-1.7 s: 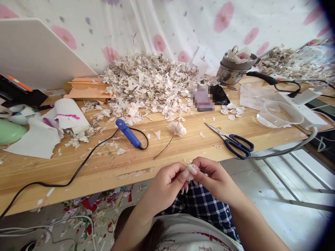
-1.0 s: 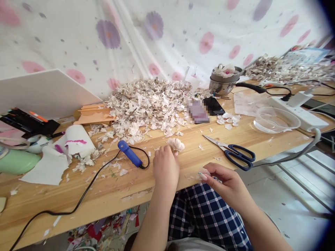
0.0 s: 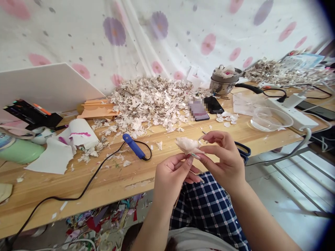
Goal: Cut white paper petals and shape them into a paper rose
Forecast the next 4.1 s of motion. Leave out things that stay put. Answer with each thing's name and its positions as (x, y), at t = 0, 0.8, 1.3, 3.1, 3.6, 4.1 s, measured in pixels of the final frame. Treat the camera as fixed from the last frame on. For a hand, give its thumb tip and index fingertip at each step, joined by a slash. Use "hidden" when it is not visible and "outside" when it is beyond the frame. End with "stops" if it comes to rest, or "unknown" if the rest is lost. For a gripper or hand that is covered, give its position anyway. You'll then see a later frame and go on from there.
white paper rose on a stem: (187, 145) (186, 144) (186, 144) hidden (185, 166) (199, 230)
left hand: (196, 157)/(197, 157) (189, 151)/(194, 159) (189, 153)/(191, 159) unknown
right hand: (197, 153)/(197, 151) (197, 152)/(196, 151) (196, 149)/(200, 141) (187, 166)/(180, 157) (199, 174)/(214, 168) (209, 173)/(208, 177)

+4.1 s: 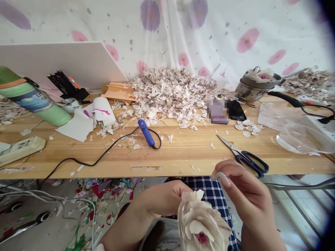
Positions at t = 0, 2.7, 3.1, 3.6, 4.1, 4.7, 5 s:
white paper rose on a stem: (202, 227) hidden (203, 186) (194, 126) stops
white paper petal: hidden (209, 199) (228, 148) (211, 140) (197, 149) (198, 155) (194, 155)
right hand: (220, 177)/(218, 180) (212, 200)/(224, 211) (230, 141)/(232, 156) (218, 133)/(213, 148) (208, 148)/(198, 148) (201, 154)/(198, 161) (211, 154)/(207, 156)

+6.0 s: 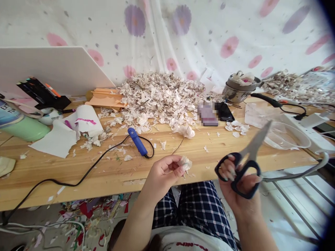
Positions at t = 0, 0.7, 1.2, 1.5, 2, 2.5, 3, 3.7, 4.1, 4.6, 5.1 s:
white paper petal: (185, 164) (181, 163) (186, 167) (186, 168) (184, 167) (183, 169) (198, 198) (199, 181) (199, 178) (194, 180) (193, 177)
scissors with dark blue handles: (244, 162) (202, 187) (202, 189) (201, 190) (201, 188) (203, 193) (216, 172) (231, 175) (235, 181) (224, 179) (220, 178)
left hand: (187, 167)/(186, 161) (184, 166)/(183, 161) (188, 168)/(188, 166) (189, 169)/(188, 166) (187, 170)/(186, 168) (186, 173)/(185, 170) (200, 202)/(199, 171) (203, 181)/(205, 185) (197, 176)/(200, 177) (190, 173)/(193, 172) (195, 177)/(193, 173)
right hand: (255, 173)/(231, 162) (208, 208)/(193, 191) unknown

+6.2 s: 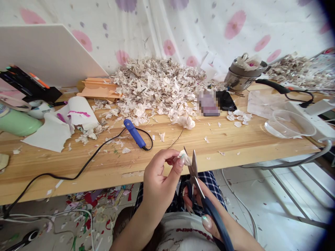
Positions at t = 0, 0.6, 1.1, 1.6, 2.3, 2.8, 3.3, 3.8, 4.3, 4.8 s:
white paper petal: (185, 158) (182, 158) (181, 158) (181, 159) (184, 161) (189, 164) (190, 165) (191, 166) (189, 166) (188, 167)
scissors with dark blue handles: (197, 187) (199, 192) (202, 193) (203, 194) (217, 186) (202, 190) (203, 190) (203, 189) (204, 190) (205, 192)
left hand: (180, 161)/(181, 155) (180, 158)/(179, 155) (180, 159)/(179, 155) (181, 158)/(180, 155) (183, 162)/(183, 158) (187, 165)/(189, 155) (186, 165)/(187, 151) (188, 165)/(189, 151) (188, 166)/(185, 150) (187, 165)/(178, 146)
right hand: (203, 221)/(189, 202) (203, 208)/(196, 202) (202, 212)/(199, 205) (201, 212)/(204, 206) (221, 210)/(198, 190) (211, 217)/(194, 204) (211, 215)/(192, 199) (210, 210)/(195, 202) (210, 210)/(199, 204) (212, 214)/(201, 207)

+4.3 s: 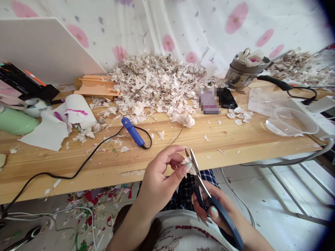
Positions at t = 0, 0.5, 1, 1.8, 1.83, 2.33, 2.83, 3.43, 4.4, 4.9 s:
white paper petal: (188, 165) (187, 166) (185, 170) (197, 196) (197, 196) (195, 174) (185, 162) (187, 162) (187, 163) (184, 162)
scissors with dark blue handles: (203, 190) (204, 192) (206, 194) (219, 176) (219, 177) (234, 176) (218, 182) (200, 190) stops
left hand: (187, 165)/(184, 148) (186, 165)/(177, 145) (185, 168)/(176, 147) (200, 196)/(199, 166) (200, 195)/(199, 165) (201, 175)/(200, 188) (188, 163)/(188, 173) (190, 164)/(190, 169) (188, 166)/(189, 172) (185, 164)/(186, 171)
right hand: (209, 210)/(199, 203) (211, 214)/(200, 207) (218, 224)/(204, 212) (198, 186)/(202, 179) (198, 185)/(202, 179) (201, 173)/(207, 173) unknown

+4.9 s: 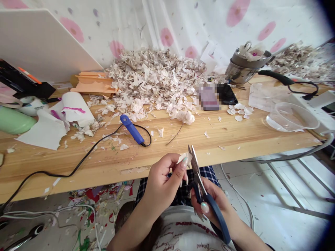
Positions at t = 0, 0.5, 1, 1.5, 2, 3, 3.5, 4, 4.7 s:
white paper rose on a stem: (186, 116) (186, 116) (186, 116) (186, 116) (186, 116) (186, 116) (186, 116) (186, 116) (242, 3)
white paper petal: (185, 159) (201, 196) (200, 184) (202, 173) (204, 154) (202, 152) (222, 145) (262, 60) hidden
scissors with dark blue handles: (200, 187) (225, 173) (233, 178) (241, 172) (241, 150) (233, 117) (233, 117) (233, 117) hidden
left hand: (186, 161)/(187, 168) (205, 200)/(196, 207) (202, 183)/(200, 191) (198, 173)/(199, 179) (199, 155)/(197, 160) (200, 162)/(192, 161) (223, 151)/(203, 151) (187, 127)/(183, 126) outside/(255, 19)
right hand: (200, 206)/(197, 199) (223, 192)/(205, 179) (202, 180)/(205, 177) (209, 170)/(213, 167) (225, 147)/(232, 143) (224, 147)/(217, 135) (229, 148)/(223, 139) (265, 62)/(255, 67) unknown

